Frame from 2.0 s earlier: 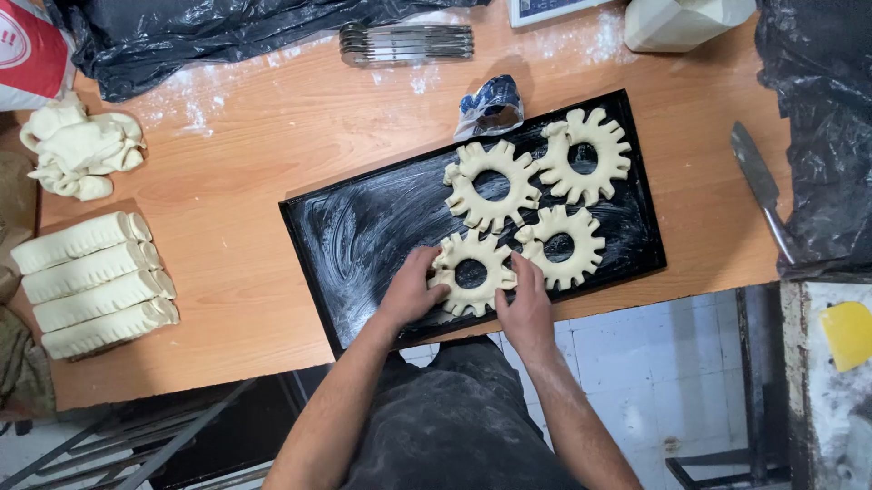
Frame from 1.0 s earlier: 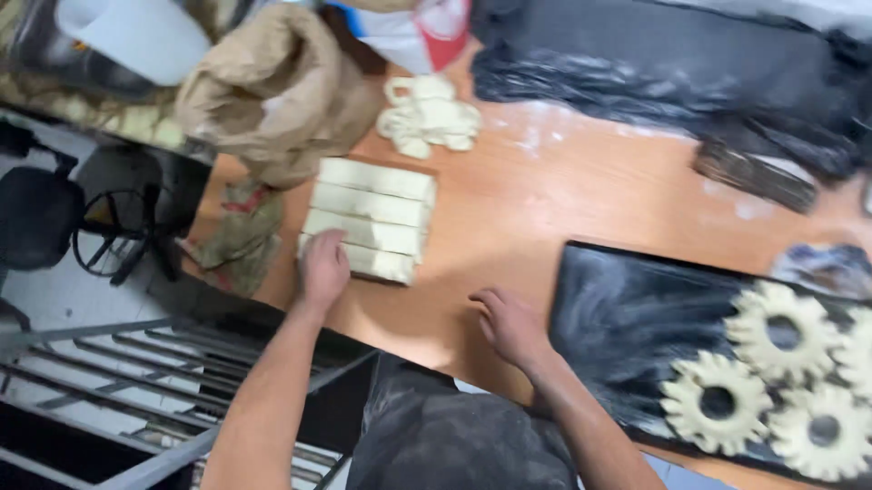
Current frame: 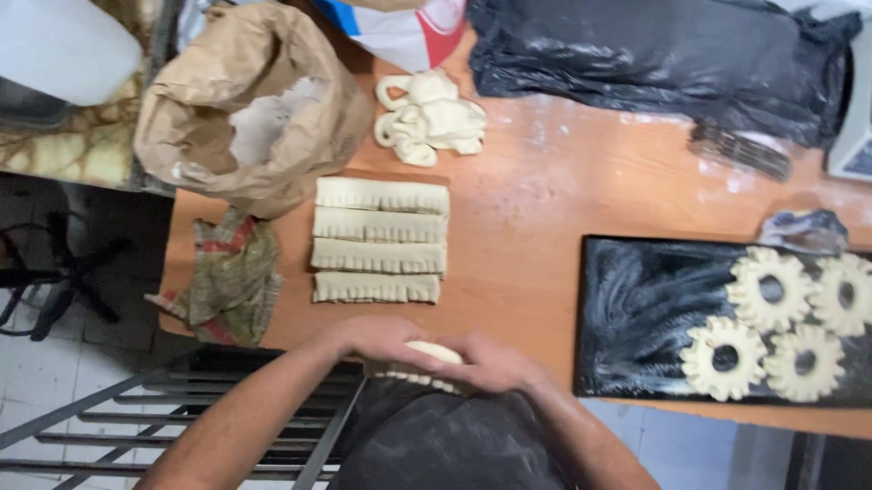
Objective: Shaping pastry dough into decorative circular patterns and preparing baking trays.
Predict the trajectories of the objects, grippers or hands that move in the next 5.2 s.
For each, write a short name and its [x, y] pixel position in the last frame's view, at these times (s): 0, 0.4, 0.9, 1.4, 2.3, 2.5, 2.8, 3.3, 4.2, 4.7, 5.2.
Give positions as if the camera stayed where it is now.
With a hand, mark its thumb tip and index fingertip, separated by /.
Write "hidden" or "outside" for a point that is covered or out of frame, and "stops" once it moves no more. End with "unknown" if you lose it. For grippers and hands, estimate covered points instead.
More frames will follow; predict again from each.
notched pastry dough piece: [429, 362] [542, 390] [525, 385] [496, 408] [502, 346] [502, 347] [507, 346] [507, 352] [506, 358] [491, 335] [507, 327]
left hand: [439, 366]/[432, 365] [465, 388]/[434, 365] [400, 366]/[410, 348] [392, 377]/[391, 377] [510, 310]/[510, 304] [507, 307]/[500, 294] [509, 322]/[499, 307] [518, 319]/[513, 297] [517, 324]/[516, 296] [518, 302]/[521, 289] [529, 327]/[523, 308]
right hand: [436, 370]/[433, 357] [582, 401]/[598, 408] [615, 405]/[607, 379] [596, 404]/[597, 396] [520, 316]/[523, 309] [530, 334]/[530, 325] [530, 333]/[533, 325] [531, 338]/[529, 327] [526, 322]/[528, 313] [537, 322]/[542, 306] [533, 338]/[536, 316]

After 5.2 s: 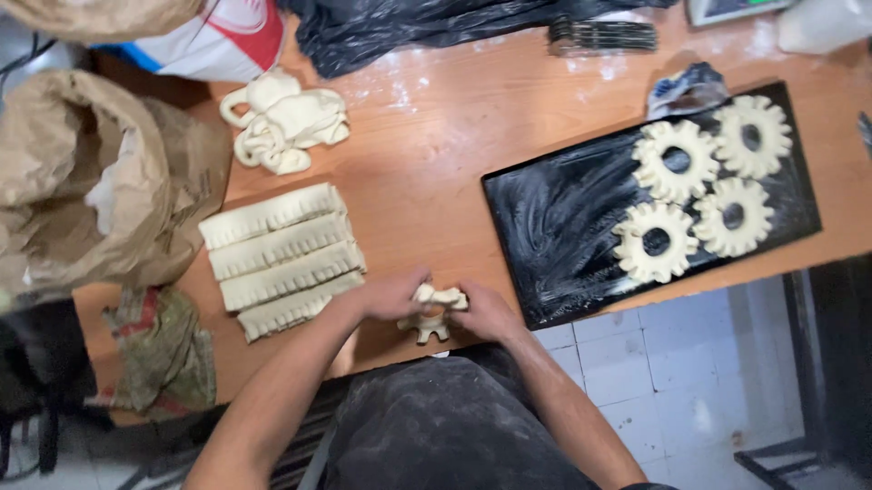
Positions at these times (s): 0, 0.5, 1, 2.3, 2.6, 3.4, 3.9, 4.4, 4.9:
notched pastry dough piece: [432, 310] [576, 261] [640, 180] [659, 169] [655, 173] [618, 219] stops
notched pastry dough piece: [290, 276] [290, 276] [290, 276] [290, 276] [290, 276] [290, 276] [301, 283] [334, 334] [422, 359]
left hand: [434, 311]/[429, 292] [530, 263]/[538, 244] [596, 205]/[581, 167] [594, 192]/[584, 175] [592, 198]/[585, 180] [506, 266]/[498, 249] [266, 307]/[251, 280] [291, 351]/[306, 336] [429, 402]/[404, 392]
right hand: [449, 317]/[451, 293] [596, 285]/[570, 250] [632, 196]/[627, 171] [629, 217]/[623, 202] [628, 209]/[620, 207] [561, 256]/[553, 243] [332, 280]/[323, 259] [342, 353]/[337, 320] [455, 355]/[475, 358]

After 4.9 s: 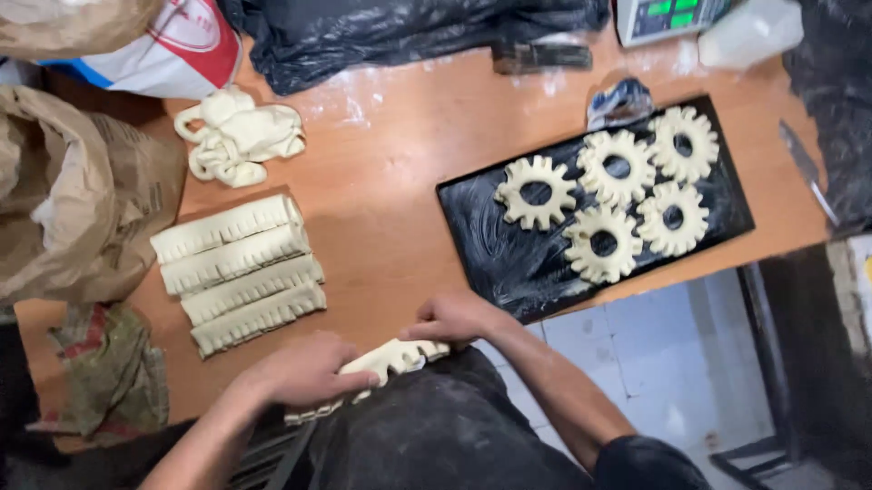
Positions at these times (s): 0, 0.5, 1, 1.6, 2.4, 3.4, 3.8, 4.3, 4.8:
notched pastry dough piece: [381, 363] [391, 312] [377, 315] [406, 345] [404, 336] [401, 327] [405, 330] [408, 334] [409, 324]
left hand: [374, 387]/[354, 384] [313, 354]/[319, 332] [248, 351]/[267, 324] [375, 303]/[386, 298] [399, 290]/[402, 288] [402, 283]/[400, 275] [391, 303]/[398, 289] [414, 290]/[413, 282] [407, 300]/[408, 285]
right hand: [402, 345]/[426, 351] [482, 321]/[475, 306] [490, 310]/[473, 291] [434, 307]/[430, 295] [412, 304]/[415, 294] [412, 303]/[406, 289] [418, 303]/[412, 291] [419, 283]/[422, 271] [427, 317]/[438, 301]

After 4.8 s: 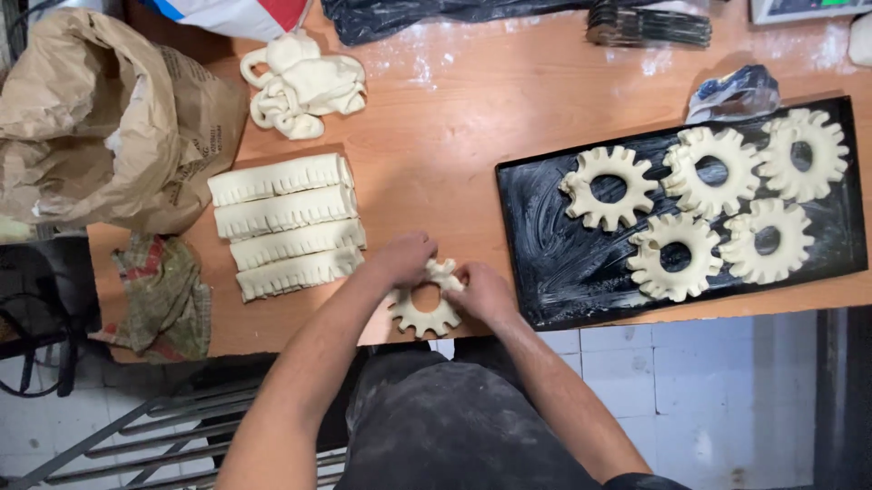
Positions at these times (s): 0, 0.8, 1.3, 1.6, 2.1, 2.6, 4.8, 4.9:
notched pastry dough piece: [426, 298] [587, 270] [584, 272] [578, 277] [594, 292] [595, 279] hidden hidden
black baking tray: [681, 215] [681, 215] [681, 215] [681, 215] [681, 215] [704, 223] hidden hidden
left hand: [427, 274]/[429, 258] [577, 284]/[573, 252] [582, 289]/[561, 255] [568, 294]/[546, 255] [604, 331]/[591, 284] [558, 300]/[534, 298] unknown
right hand: [445, 295]/[459, 279] [621, 287]/[609, 251] [630, 287]/[630, 235] [628, 295]/[645, 254] [663, 331]/[659, 307] outside unknown

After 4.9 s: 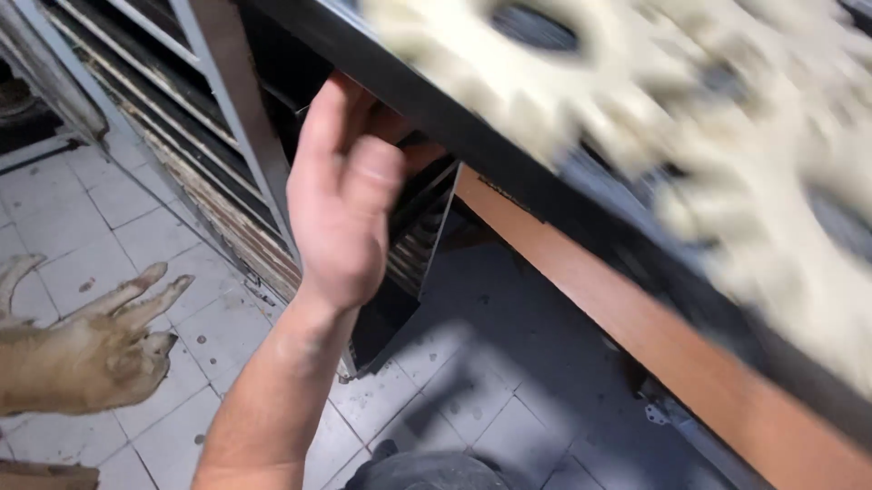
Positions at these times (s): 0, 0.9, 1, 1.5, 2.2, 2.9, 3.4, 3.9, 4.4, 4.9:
black baking tray: hidden [473, 160] [520, 165] [603, 315] [616, 303] [630, 276] [636, 275] [641, 278] [644, 273] [657, 250]
blue and white butter wrapper: [775, 257] [775, 257] [775, 257] [775, 257] [754, 261] [712, 317] [718, 328] [720, 328] [683, 292] [647, 233]
left hand: [367, 145]/[378, 72] [372, 197]/[363, 161] [382, 198]/[418, 171] [518, 275]/[528, 279] [544, 270]/[530, 277] [556, 215]/[554, 200] [560, 215]/[559, 202] stops

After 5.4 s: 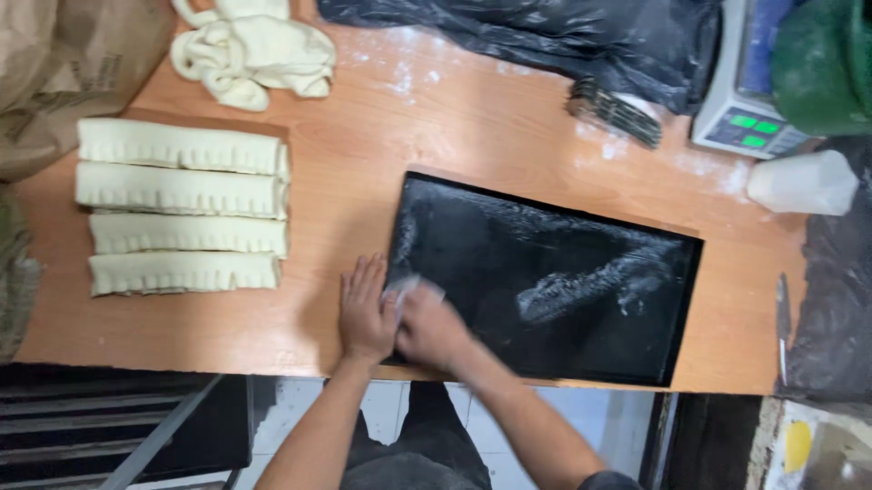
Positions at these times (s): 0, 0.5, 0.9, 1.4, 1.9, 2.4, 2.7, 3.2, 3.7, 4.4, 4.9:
black baking tray: [542, 283] [531, 274] [534, 269] [529, 254] [539, 264] [560, 261] [556, 271] [551, 264] [554, 266] [538, 270] [569, 286]
blue and white butter wrapper: [403, 291] [638, 332] [709, 211] [618, 299] [564, 279] [465, 283] [658, 221] [467, 183] [667, 238] [685, 310] [597, 274]
left hand: [398, 289]/[383, 257] [393, 279]/[385, 255] [405, 284]/[393, 263] [401, 281]/[388, 258] [403, 280]/[393, 255] [404, 282]/[390, 256] [398, 291]/[381, 263] [396, 296]/[380, 266] [395, 291]/[387, 267] [389, 284]/[384, 261] [419, 312]/[401, 284]
right hand: [404, 323]/[395, 301] [621, 352]/[626, 329] [687, 225]/[701, 218] [593, 315]/[605, 306] [522, 315]/[526, 301] [488, 288]/[489, 281] [609, 228]/[614, 231] [452, 224]/[455, 207] [632, 244]/[637, 238] [655, 321]/[667, 310] [583, 290]/[587, 269]

